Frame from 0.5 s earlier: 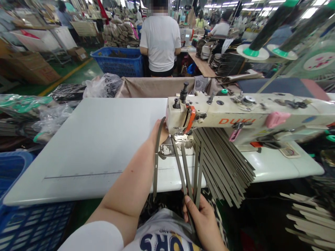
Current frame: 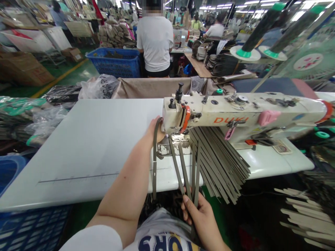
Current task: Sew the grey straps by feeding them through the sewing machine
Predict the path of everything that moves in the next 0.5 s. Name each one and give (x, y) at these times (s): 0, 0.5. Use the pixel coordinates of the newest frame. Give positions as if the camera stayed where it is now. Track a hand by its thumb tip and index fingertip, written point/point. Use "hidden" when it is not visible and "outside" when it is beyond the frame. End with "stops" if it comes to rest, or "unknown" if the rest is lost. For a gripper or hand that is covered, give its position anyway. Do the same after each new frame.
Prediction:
right hand: (183, 193)/(180, 193) (188, 199)/(180, 196)

